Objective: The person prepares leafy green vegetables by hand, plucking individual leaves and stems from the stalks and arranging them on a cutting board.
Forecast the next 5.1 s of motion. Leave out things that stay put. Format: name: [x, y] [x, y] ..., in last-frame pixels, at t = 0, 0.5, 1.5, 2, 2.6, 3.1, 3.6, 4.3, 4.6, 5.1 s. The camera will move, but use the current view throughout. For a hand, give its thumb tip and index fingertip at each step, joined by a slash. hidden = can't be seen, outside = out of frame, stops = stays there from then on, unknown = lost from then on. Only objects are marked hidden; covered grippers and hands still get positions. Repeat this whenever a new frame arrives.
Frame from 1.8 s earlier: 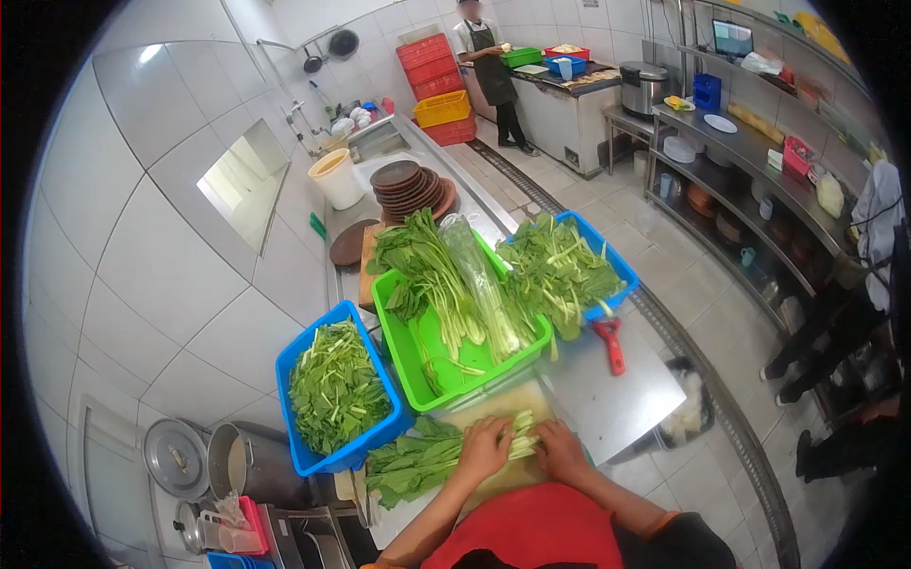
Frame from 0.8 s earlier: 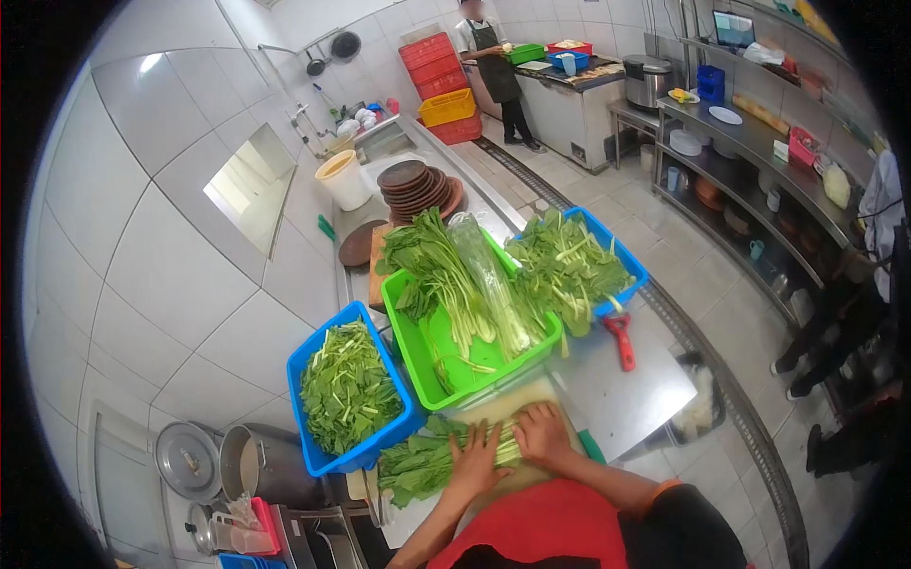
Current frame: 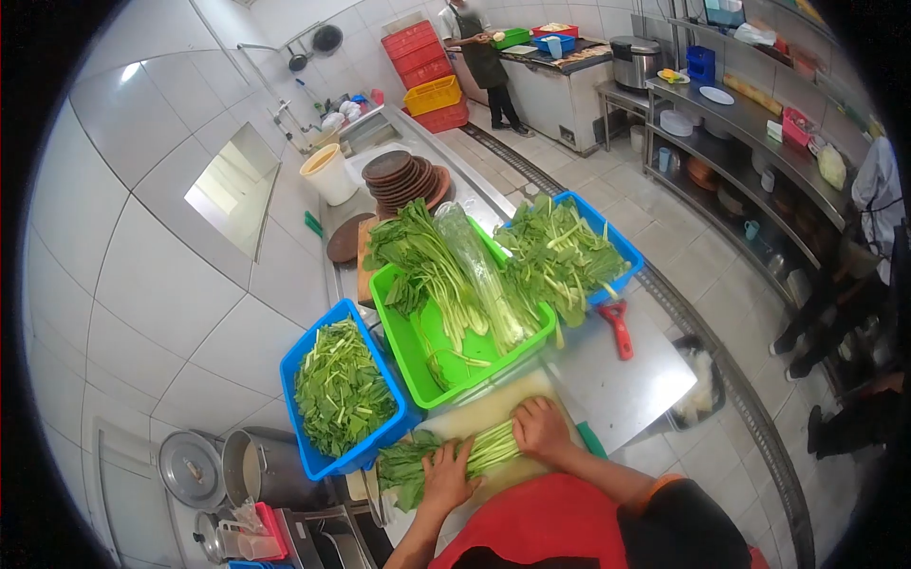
leafy green stalk with long stems: hidden hidden hidden hidden [444, 305] [426, 310] [436, 347] [494, 405] [500, 409] [496, 416]
left hand: [473, 470]/[470, 437] [466, 476]/[456, 442] [456, 455]/[442, 426] [475, 377]/[472, 353] [457, 338]/[442, 316] [429, 315]/[415, 300] [426, 353]/[411, 350] [493, 433]/[498, 425] [498, 440]/[504, 436] [495, 439]/[503, 438]

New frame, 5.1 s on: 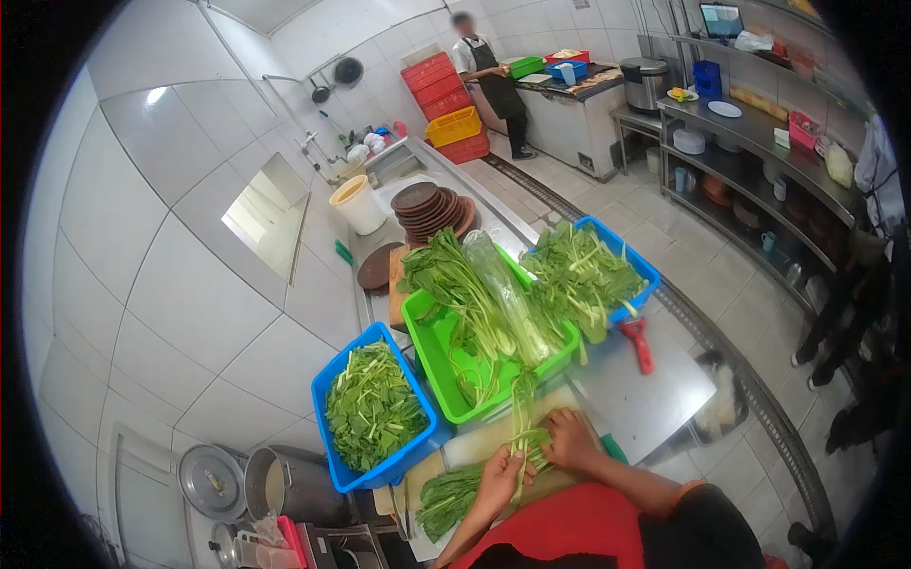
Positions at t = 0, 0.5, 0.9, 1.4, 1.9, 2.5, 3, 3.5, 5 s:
leafy green stalk with long stems: [524, 427] [523, 431] [528, 430] [542, 423] [545, 419] [559, 425] [524, 410] [525, 419] [498, 433]
left hand: [522, 448]/[530, 448] [523, 456]/[524, 445] [531, 467]/[537, 457] [535, 465]/[546, 477] [526, 458]/[538, 461] [540, 470]/[547, 472] [512, 431]/[516, 424] [522, 438]/[518, 428] [476, 453]/[497, 456]
right hand: [544, 440]/[542, 425] [535, 438]/[525, 429] [527, 425]/[517, 414] [536, 399]/[531, 384] [540, 398]/[528, 388] [561, 385]/[546, 385] [557, 390]/[546, 384] [529, 431]/[523, 426] [531, 433]/[526, 441]

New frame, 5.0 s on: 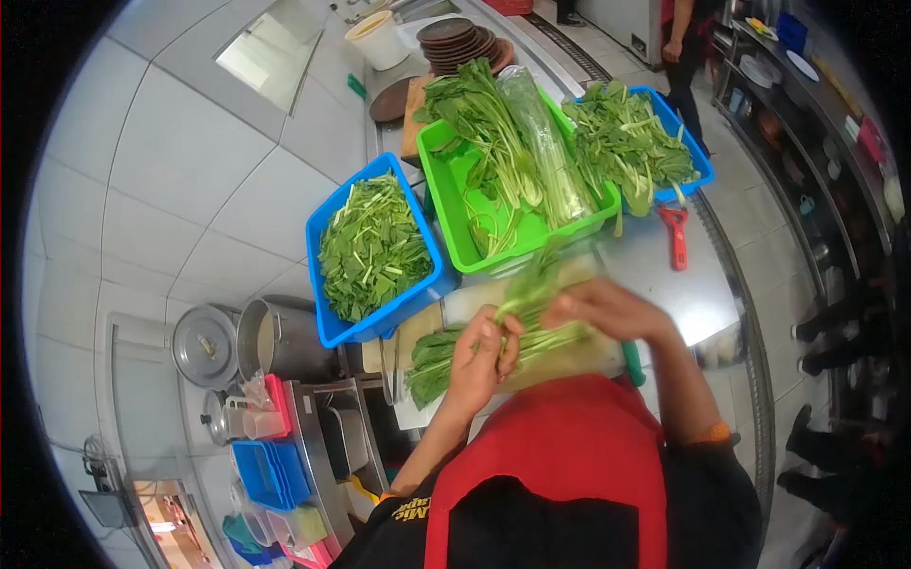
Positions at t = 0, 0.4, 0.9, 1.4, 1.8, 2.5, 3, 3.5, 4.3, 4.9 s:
leafy green stalk with long stems: [522, 296] [573, 304] [588, 313] [558, 329] [468, 309] [491, 297] [498, 292] [503, 298] [502, 308] [490, 315]
left hand: [492, 317]/[515, 325] [541, 337]/[549, 364] [550, 341]/[557, 368] [520, 330]/[535, 349] [435, 304]/[437, 249] [507, 290]/[484, 241] [487, 282]/[488, 248] [520, 304]/[519, 264] [483, 282]/[495, 284] [462, 269]/[494, 280]
right hand: [561, 304]/[548, 311] [588, 242]/[575, 228] [630, 219]/[624, 215] [687, 118]/[686, 117] [528, 338]/[511, 293] [526, 320]/[509, 332] [545, 301]/[527, 305] [541, 304]/[533, 296] [561, 296]/[551, 299] [537, 343]/[520, 343]

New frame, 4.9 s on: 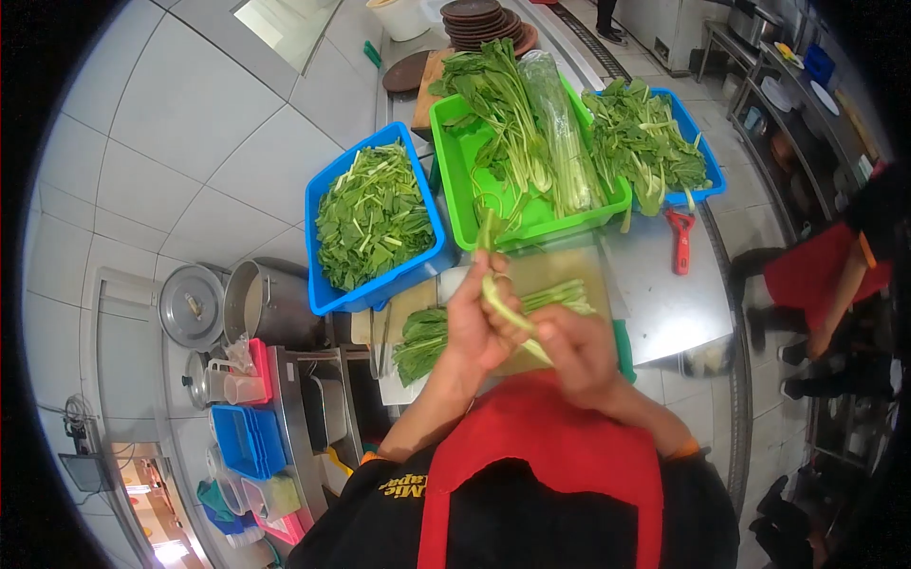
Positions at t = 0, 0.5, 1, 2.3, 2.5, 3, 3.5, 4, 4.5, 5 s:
leafy green stalk with long stems: [497, 296] [469, 295] [462, 290] [442, 284] [420, 299] [406, 331] [442, 300] [453, 302] [487, 304] [481, 301]
left hand: [470, 245]/[503, 260] [449, 257]/[473, 275] [460, 245]/[478, 258] [444, 260]/[456, 249] [416, 268]/[427, 258] [379, 303]/[397, 292] [374, 272]/[388, 250] [356, 279]/[370, 252] [470, 307]/[483, 275] [446, 287]/[444, 272]
right hand: [545, 330]/[526, 327] [558, 287]/[558, 278] [544, 362]/[542, 356] [552, 300]/[548, 294] [556, 284]/[556, 280] [583, 294]/[576, 285] [508, 331]/[500, 320] [531, 314]/[519, 313] [530, 311]/[515, 313] [535, 310]/[521, 320]

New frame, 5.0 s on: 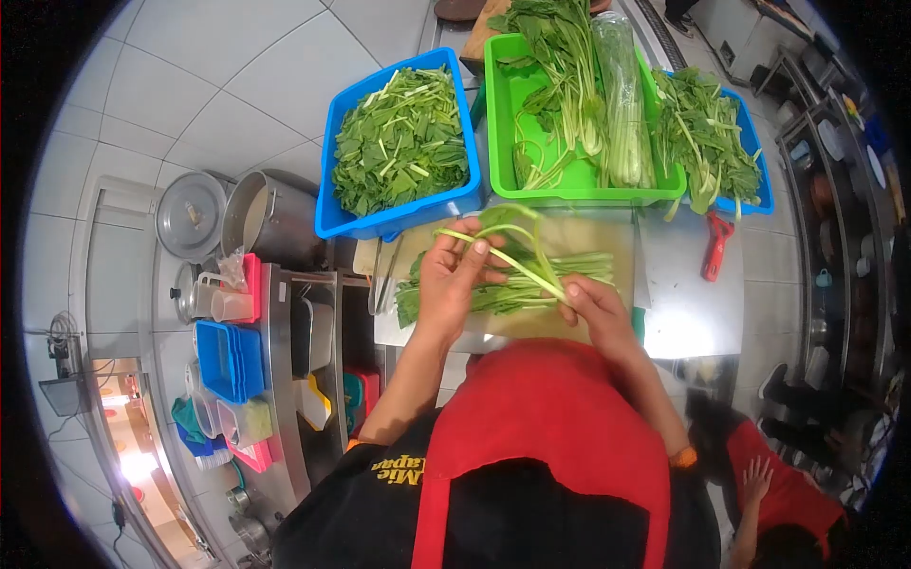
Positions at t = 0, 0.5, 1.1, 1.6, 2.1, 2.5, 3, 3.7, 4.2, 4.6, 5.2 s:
leafy green stalk with long stems: [512, 257] [505, 264] [507, 273] [511, 267] [496, 263] [517, 242] [560, 255] [490, 244] [455, 237] [462, 238] [585, 262]
left hand: [478, 234]/[477, 217] [462, 230]/[444, 202] [509, 264]/[528, 247] [536, 279]/[544, 278] [495, 244]/[505, 250] [549, 254]/[545, 231] [572, 268]/[566, 275] [486, 219]/[504, 226] [463, 221]/[479, 222] [490, 241]/[489, 242] [599, 268]/[589, 266]
right hand: [569, 282]/[550, 288] [565, 286]/[545, 293] [543, 301]/[536, 296] [544, 267]/[544, 256] [600, 241]/[581, 260] [594, 262]/[576, 282] [583, 269]/[584, 276] [712, 109]/[716, 107] [513, 234]/[513, 223] [507, 257]/[506, 239] [613, 305]/[620, 296]

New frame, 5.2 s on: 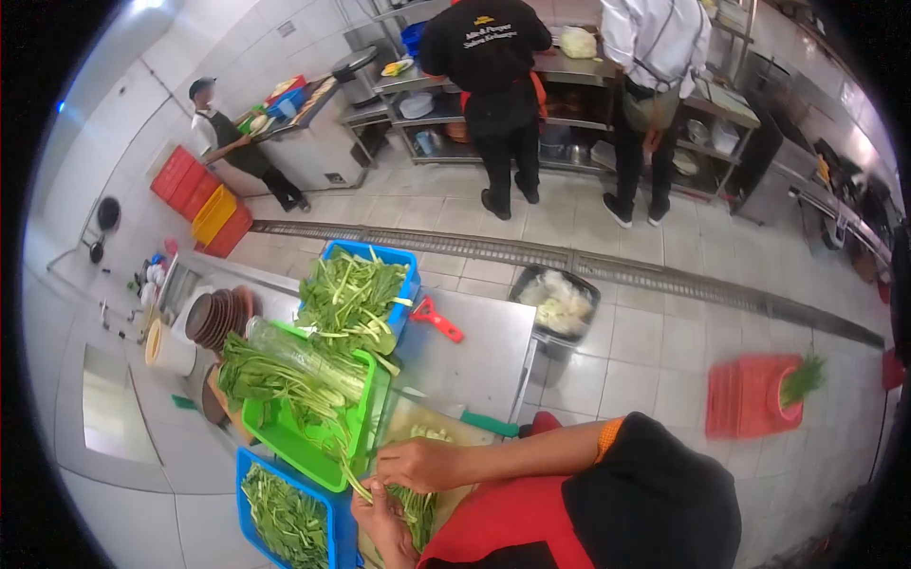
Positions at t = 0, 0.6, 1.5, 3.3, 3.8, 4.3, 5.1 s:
leafy green stalk with long stems: [362, 486] [298, 540] [320, 543] hidden hidden hidden hidden
small thin green stalk: [339, 444] [339, 444] [339, 444] [339, 444] [339, 444] [345, 456] [282, 434]
left hand: [373, 475]/[377, 476] [308, 537]/[307, 540] [278, 550]/[267, 531] [436, 466]/[398, 448] [433, 465]/[397, 447] [430, 467]/[397, 448] [411, 475]/[377, 453]
right hand: [391, 481]/[387, 475] [308, 519]/[305, 513] [378, 533]/[367, 528] [370, 464]/[357, 462] [183, 551]/[182, 554] [320, 453]/[314, 459] [265, 453]/[255, 451]

